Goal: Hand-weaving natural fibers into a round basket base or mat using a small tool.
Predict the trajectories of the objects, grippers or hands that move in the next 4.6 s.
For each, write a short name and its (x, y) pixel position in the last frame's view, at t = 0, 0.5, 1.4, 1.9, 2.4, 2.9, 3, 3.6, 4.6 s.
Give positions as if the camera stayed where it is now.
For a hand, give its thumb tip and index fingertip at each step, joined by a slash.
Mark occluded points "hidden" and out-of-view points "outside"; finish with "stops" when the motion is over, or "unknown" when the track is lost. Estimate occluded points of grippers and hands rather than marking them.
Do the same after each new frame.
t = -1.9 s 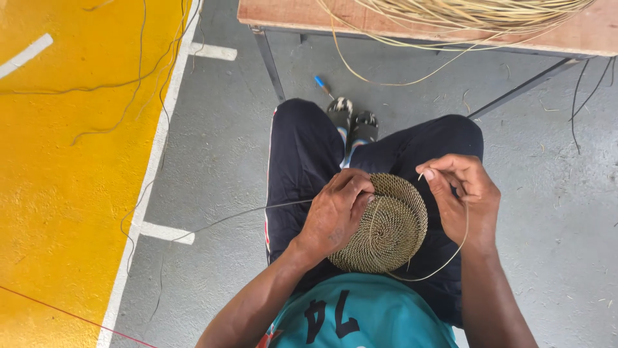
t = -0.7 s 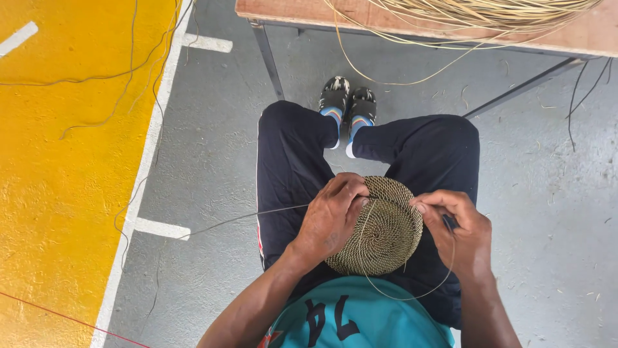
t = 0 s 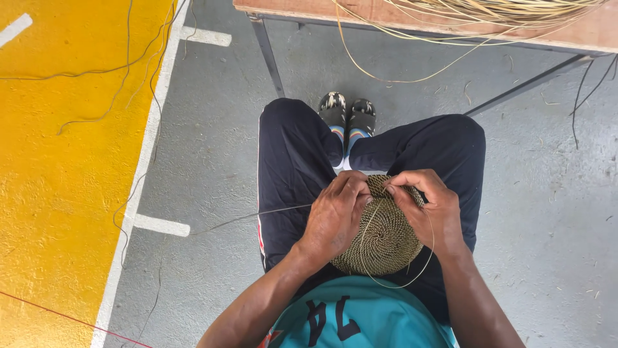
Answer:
pale weaving fiber strand: (406, 284) (391, 292) (418, 284) (421, 280) (412, 286) (411, 285) (410, 272) (414, 282) (421, 276)
right hand: (392, 190)/(395, 180) (389, 199)/(392, 191) (390, 197)/(391, 187) (394, 194)/(392, 186) (392, 200)/(391, 189) (388, 201)/(387, 191) (387, 194)/(387, 185) (389, 196)/(388, 187) (394, 190)/(396, 181)

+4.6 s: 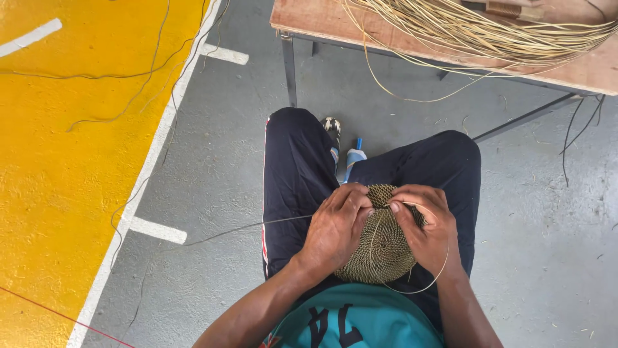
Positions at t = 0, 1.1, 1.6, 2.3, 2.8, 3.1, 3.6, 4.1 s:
pale weaving fiber strand: (418, 291) (415, 287) (415, 291) (441, 251) (439, 249) (438, 248) stops
right hand: (393, 205)/(394, 196) (384, 208)/(384, 198) (387, 209)/(388, 198) (457, 189)/(467, 168) (444, 198)/(443, 186) (451, 199)/(450, 186) (449, 208)/(446, 198) (458, 220)/(453, 211)

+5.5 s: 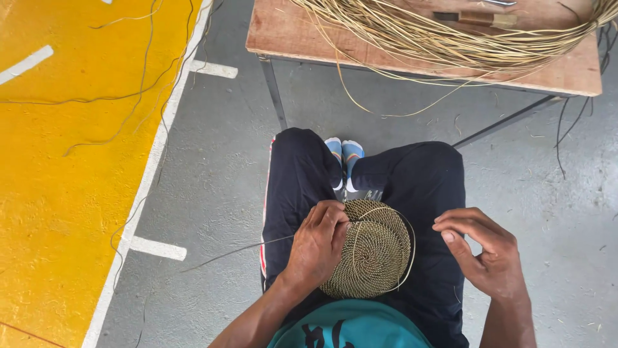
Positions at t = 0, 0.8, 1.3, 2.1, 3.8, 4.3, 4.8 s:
round woven fiber basket: (364, 249) (363, 249) (356, 251) (354, 252) hidden (366, 292) (364, 274)
blue-handled awl: (338, 158) (338, 158) (338, 158) (338, 158) hidden (361, 201) (423, 193)
pale weaving fiber strand: (413, 251) (409, 252) (401, 258) (404, 257) hidden hidden (414, 299)
left hand: (347, 224)/(342, 219) (344, 225)/(340, 220) (335, 227)/(330, 223) (334, 231)/(330, 226) unknown
right hand: (444, 232)/(439, 226) (456, 228)/(452, 224) (434, 218)/(430, 213) (425, 216)/(422, 212) (367, 224)/(370, 205) (356, 204)/(362, 187) (424, 207)/(417, 183)

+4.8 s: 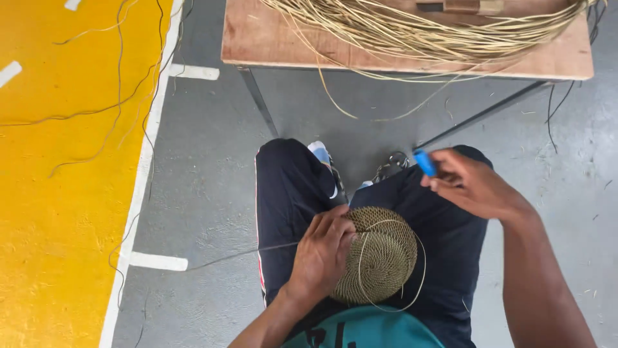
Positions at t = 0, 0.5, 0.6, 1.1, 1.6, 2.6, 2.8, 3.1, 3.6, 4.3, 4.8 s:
round woven fiber basket: (371, 255) (375, 267) (375, 264) (372, 265) (371, 264) (364, 270) (365, 264) (366, 269) (361, 270) (357, 262) (363, 261)
blue-handled awl: (428, 167) (482, 194) (461, 188) (408, 210) (412, 218) (408, 223) (404, 213) (402, 217) (437, 235) (363, 318) (363, 318)
pale weaving fiber strand: (423, 278) (430, 283) (429, 283) (422, 310) (407, 308) (420, 295) (417, 293) (420, 289) (416, 270) (392, 268) (402, 150)
left hand: (351, 237)/(348, 229) (363, 241)/(361, 234) (364, 242)/(361, 235) (364, 242)/(358, 236) (363, 239)/(358, 234) (364, 238)/(362, 232) (362, 235)/(360, 229) (364, 239)/(361, 231) (359, 233)/(355, 227) (359, 232)/(360, 225) (365, 235)/(365, 229)
right hand: (431, 188)/(424, 165) (474, 195)/(473, 179) (449, 193)/(446, 182) (402, 214)/(402, 200) (395, 217)/(410, 204) (395, 219)/(400, 212) (402, 211)/(399, 203) (399, 213)/(401, 200) (433, 232)/(432, 215) (366, 250)/(374, 239) (383, 215)/(385, 209)

